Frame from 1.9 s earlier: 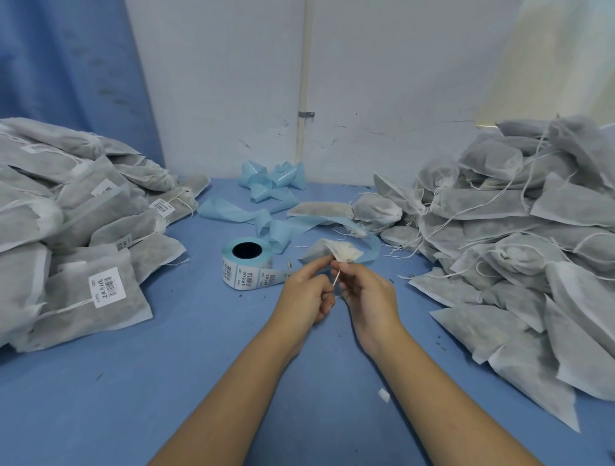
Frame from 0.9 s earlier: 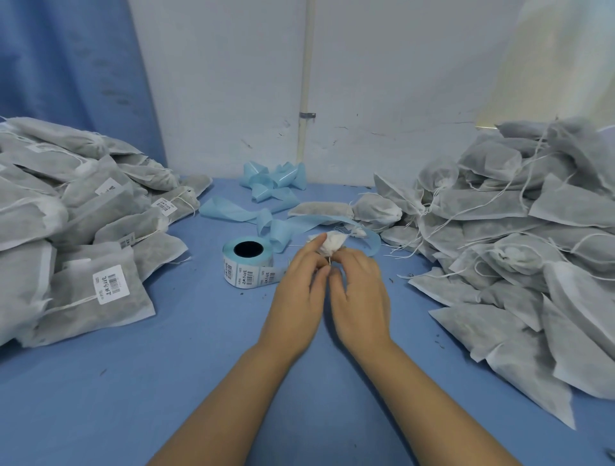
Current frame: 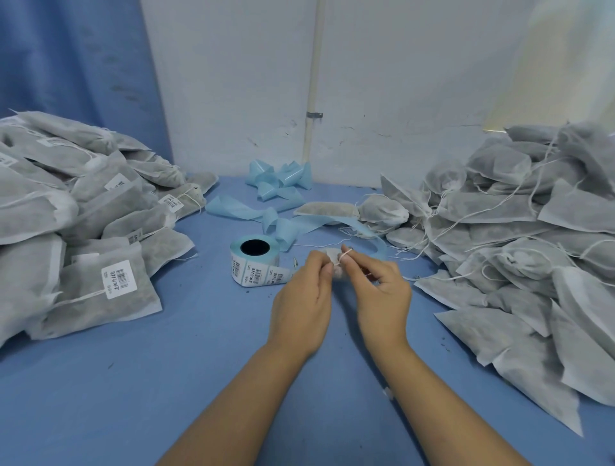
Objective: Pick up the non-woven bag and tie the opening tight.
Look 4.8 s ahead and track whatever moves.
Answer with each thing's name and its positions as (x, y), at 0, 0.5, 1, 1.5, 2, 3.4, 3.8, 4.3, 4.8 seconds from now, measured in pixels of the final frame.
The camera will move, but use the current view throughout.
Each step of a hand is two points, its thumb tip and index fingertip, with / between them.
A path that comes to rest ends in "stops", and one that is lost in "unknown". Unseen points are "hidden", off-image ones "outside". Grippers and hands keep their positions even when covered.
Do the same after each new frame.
white non-woven drawstring bag: (330, 259) (339, 265) (336, 257) (331, 259) (328, 261) (324, 244) (327, 243) (300, 244) (307, 289)
left hand: (331, 264)/(332, 277) (323, 256)/(332, 257) (316, 255)/(325, 259) (325, 259)/(332, 266) (325, 261)/(330, 263) (301, 233)/(312, 215) (335, 271)/(316, 234) (300, 239)/(294, 229) (294, 274)/(311, 259)
right hand: (342, 257)/(343, 246) (325, 268)/(323, 269) (323, 271)/(322, 274) (347, 259)/(344, 259) (354, 257)/(351, 255) (341, 258)/(341, 250) (345, 256)/(337, 248) (323, 274)/(333, 264) (318, 285)/(316, 263)

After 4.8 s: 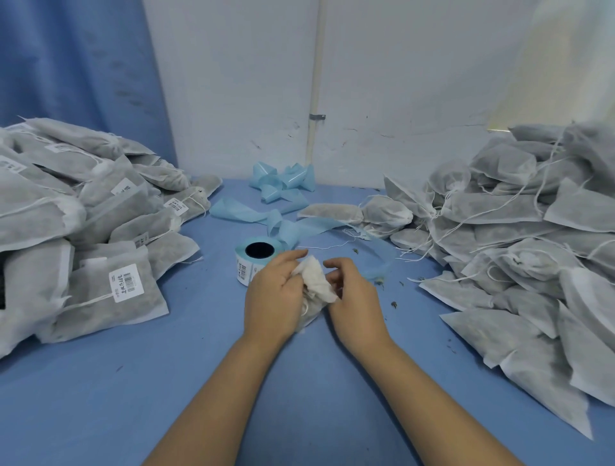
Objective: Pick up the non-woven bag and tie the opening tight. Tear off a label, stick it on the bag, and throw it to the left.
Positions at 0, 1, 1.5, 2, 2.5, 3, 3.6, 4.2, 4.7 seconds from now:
white non-woven drawstring bag: (311, 291) (306, 295) (306, 294) (308, 282) (308, 267) (305, 267) (307, 264) (334, 254) (341, 252)
white barcode label: hidden hidden (325, 274) (351, 257) (328, 285) (318, 292) (316, 287) (335, 265) (342, 262)
left hand: (299, 277)/(316, 261) (299, 283)/(296, 291) (294, 285)/(298, 295) (298, 278)/(314, 257) (311, 268)/(309, 250) (310, 260)/(312, 248) (296, 240)/(307, 248) (331, 272)/(334, 264) (336, 263)/(335, 279)
right hand: (323, 287)/(321, 265) (332, 280)/(332, 258) (344, 268)/(340, 264) (363, 268)/(358, 259) (343, 281)/(344, 250) (317, 284)/(325, 251) (300, 280)/(330, 250) (343, 254)/(338, 265) (352, 250)/(347, 262)

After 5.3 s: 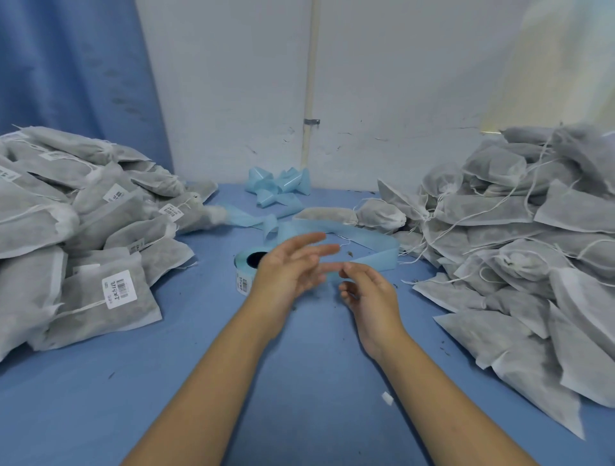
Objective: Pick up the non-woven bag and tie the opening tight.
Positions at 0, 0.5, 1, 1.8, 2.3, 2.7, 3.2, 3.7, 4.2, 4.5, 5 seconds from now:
white non-woven drawstring bag: (381, 215) (381, 215) (378, 208) (324, 259) (329, 257) (334, 256) (319, 253) (321, 250) (338, 253) stops
left hand: (312, 256)/(320, 232) (351, 258)/(370, 249) (340, 251)/(358, 241) (325, 263)/(329, 268) (318, 261)/(333, 271) (299, 261)/(298, 274) (331, 269)/(346, 274) (336, 293)/(343, 260) (342, 306)/(356, 269) (344, 287)/(345, 289) (338, 274)/(344, 274)
right hand: (342, 266)/(339, 267) (389, 232)/(396, 210) (384, 213)/(387, 197) (349, 274)/(345, 260) (341, 262)/(344, 257) (355, 262)/(363, 257) (341, 270)/(342, 266) (342, 268)/(332, 272) (349, 265)/(345, 262) (358, 261)/(349, 258) (353, 266)/(345, 273)

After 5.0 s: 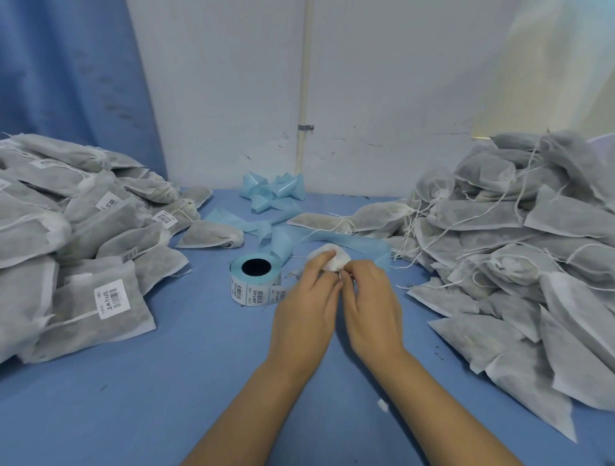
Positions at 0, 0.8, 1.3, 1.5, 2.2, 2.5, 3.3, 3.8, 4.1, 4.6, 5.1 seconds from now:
white non-woven drawstring bag: (330, 258) (328, 272) (330, 272) (329, 266) (325, 263) (324, 263) (322, 268) (308, 262) (313, 253) (317, 248) (313, 246)
left hand: (333, 281)/(339, 280) (327, 275)/(335, 287) (318, 267)/(327, 273) (322, 271)/(332, 274) (325, 272)/(336, 276) (325, 274)/(337, 275) (305, 296)/(320, 274) (290, 263)/(298, 246) (287, 248)/(294, 222) (281, 238)/(294, 231) (329, 253)/(291, 221)
right hand: (348, 273)/(340, 279) (346, 271)/(344, 260) (323, 282)/(319, 281) (329, 283)/(333, 286) (342, 278)/(337, 277) (348, 275)/(342, 272) (346, 271)/(346, 274) (344, 275)/(345, 276) (337, 273)/(345, 270) (332, 270)/(338, 269) (332, 268)/(337, 268)

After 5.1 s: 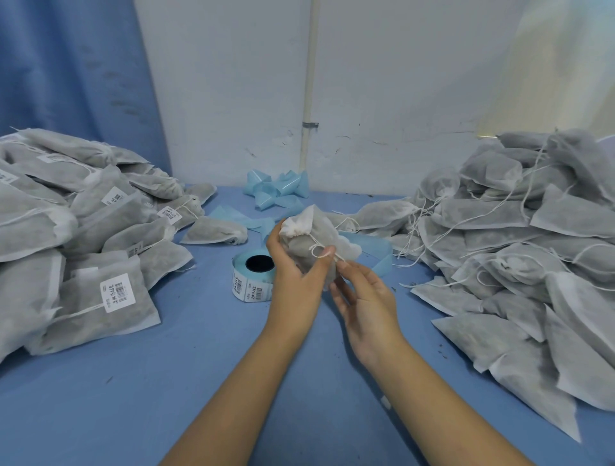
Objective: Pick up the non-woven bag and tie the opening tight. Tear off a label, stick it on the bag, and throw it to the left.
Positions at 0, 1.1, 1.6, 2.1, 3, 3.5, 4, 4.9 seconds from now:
white non-woven drawstring bag: (317, 243) (299, 283) (286, 297) (293, 294) (308, 310) (304, 305) (292, 279) (289, 268)
blue roll of barcode labels: (257, 276) (257, 276) (260, 268) (250, 267) stops
white barcode label: hidden hidden hidden hidden hidden (346, 271) (323, 288) (303, 302)
left hand: (334, 250)/(295, 218) (296, 272)/(297, 258) (266, 278)/(267, 279) (282, 280)/(284, 277) (301, 307)/(316, 296) (299, 301)/(314, 286) (292, 278)/(289, 249) (297, 271)/(294, 246)
right hand: (336, 265)/(341, 265) (310, 297)/(304, 287) (334, 279)/(327, 275) (332, 281)/(324, 279) (323, 282)/(321, 268) (359, 267)/(353, 266) (335, 286)/(340, 255) (284, 300)/(302, 253)

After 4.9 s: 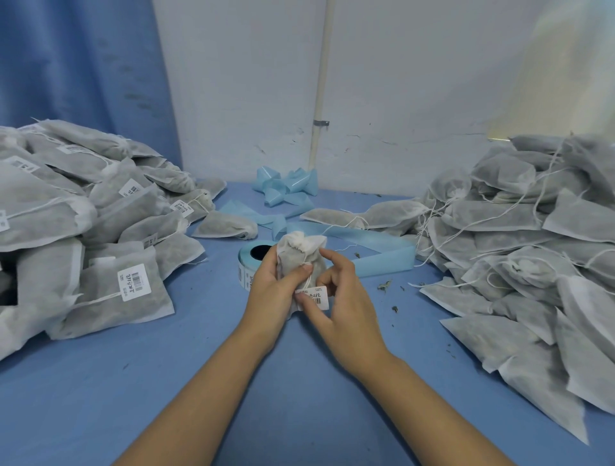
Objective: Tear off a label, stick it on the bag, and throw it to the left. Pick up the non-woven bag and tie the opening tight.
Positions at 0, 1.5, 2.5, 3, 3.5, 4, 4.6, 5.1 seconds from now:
white non-woven drawstring bag: (300, 264) (322, 257) (99, 170) stops
white non-woven drawstring bag: (333, 218) (333, 218) (333, 218) (325, 215) (322, 191) (340, 214) (327, 253) (338, 249)
white barcode label: (312, 298) (325, 267) (76, 156) stops
left hand: (309, 266)/(306, 242) (315, 254)/(323, 276) (307, 245)/(318, 229) (298, 214)/(310, 199) (300, 216)/(312, 202) (327, 249)/(338, 243) (336, 296)/(352, 280) (329, 305)/(343, 318)
right hand: (296, 295)/(315, 249) (334, 258)/(336, 257) (339, 265)/(332, 249) (347, 210)/(340, 215) (348, 203)/(340, 208) (351, 229)/(341, 219) (351, 273)/(341, 260) (336, 269)/(326, 268)

